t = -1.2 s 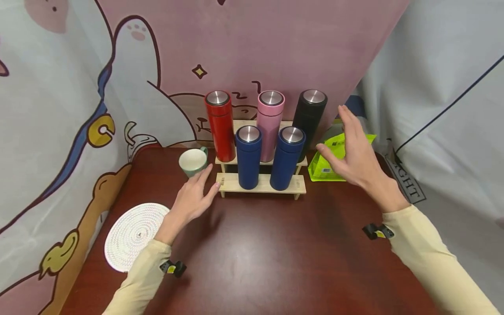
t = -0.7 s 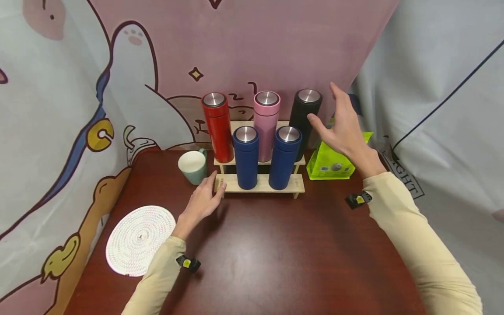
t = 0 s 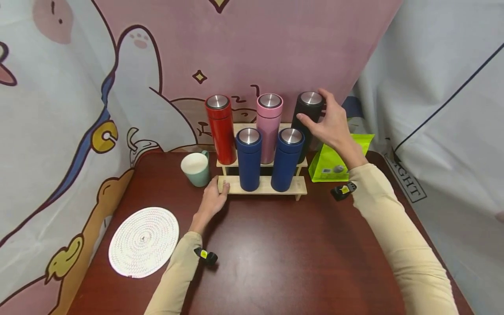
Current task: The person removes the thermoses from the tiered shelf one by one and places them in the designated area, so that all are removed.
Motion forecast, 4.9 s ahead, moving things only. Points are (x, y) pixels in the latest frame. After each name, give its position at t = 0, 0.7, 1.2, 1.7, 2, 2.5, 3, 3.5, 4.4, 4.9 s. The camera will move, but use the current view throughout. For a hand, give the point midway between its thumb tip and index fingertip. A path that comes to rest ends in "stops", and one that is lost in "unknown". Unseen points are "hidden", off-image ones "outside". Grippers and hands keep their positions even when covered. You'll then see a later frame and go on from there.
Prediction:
black thermos: (305, 123) (317, 126) (342, 132) (370, 146) (385, 154) (398, 172) (402, 180) (401, 180) (416, 176) (416, 176)
right hand: (315, 103) (332, 102) (360, 106) (391, 122) (408, 132) (424, 152) (427, 164) (429, 166) (419, 132) (385, 111)

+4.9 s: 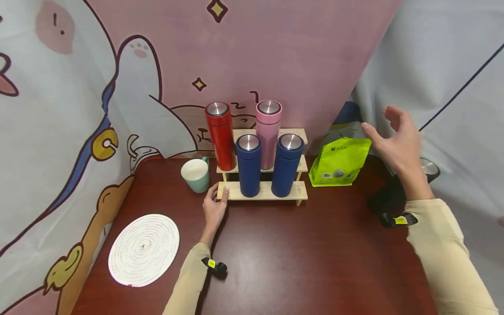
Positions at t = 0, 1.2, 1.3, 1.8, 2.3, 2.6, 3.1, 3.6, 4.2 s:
pink thermos: (268, 133) (268, 133) (268, 133) (267, 133) (274, 131) (284, 128) (305, 124) (328, 124) (354, 135)
right hand: (384, 115) (294, 94) (290, 95) (275, 108) (283, 108) (295, 106) (317, 100) (347, 95) (377, 106)

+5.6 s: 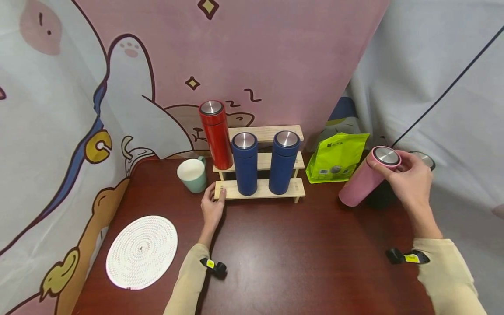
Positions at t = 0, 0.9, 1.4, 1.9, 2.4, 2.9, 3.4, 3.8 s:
right hand: (391, 157) (389, 163) (393, 151) (379, 126) (342, 101) (305, 85) (268, 78) (240, 83)

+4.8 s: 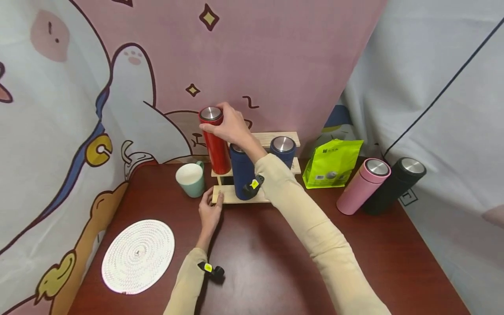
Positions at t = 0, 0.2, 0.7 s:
red thermos: (216, 142) (217, 141) (229, 135)
right hand: (214, 116) (216, 116) (232, 108)

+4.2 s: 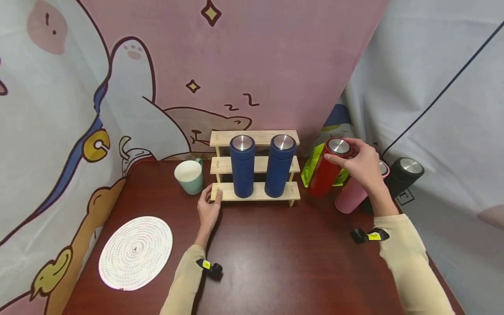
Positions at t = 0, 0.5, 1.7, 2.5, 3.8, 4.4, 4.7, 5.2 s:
red thermos: (328, 169) (327, 181) (332, 182) stops
navy blue thermos: (279, 165) (279, 165) (279, 165) (279, 165) (281, 168) (294, 179) (307, 185) (337, 197)
right hand: (341, 146) (339, 162) (335, 144) (295, 139) (291, 149) (308, 159) (322, 167) (355, 179)

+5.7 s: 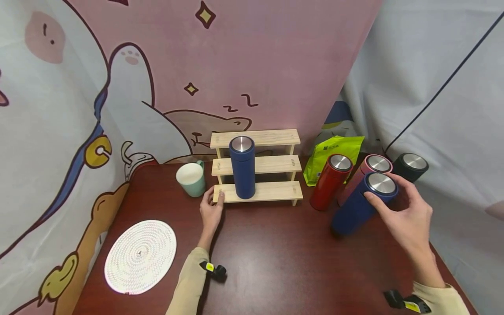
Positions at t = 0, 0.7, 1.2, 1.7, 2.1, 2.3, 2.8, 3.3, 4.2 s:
navy blue thermos: (361, 205) (395, 209) (406, 209) stops
right hand: (385, 186) (424, 188) (436, 187) (440, 189) (442, 182) (445, 169) (421, 142) (368, 126) (284, 120)

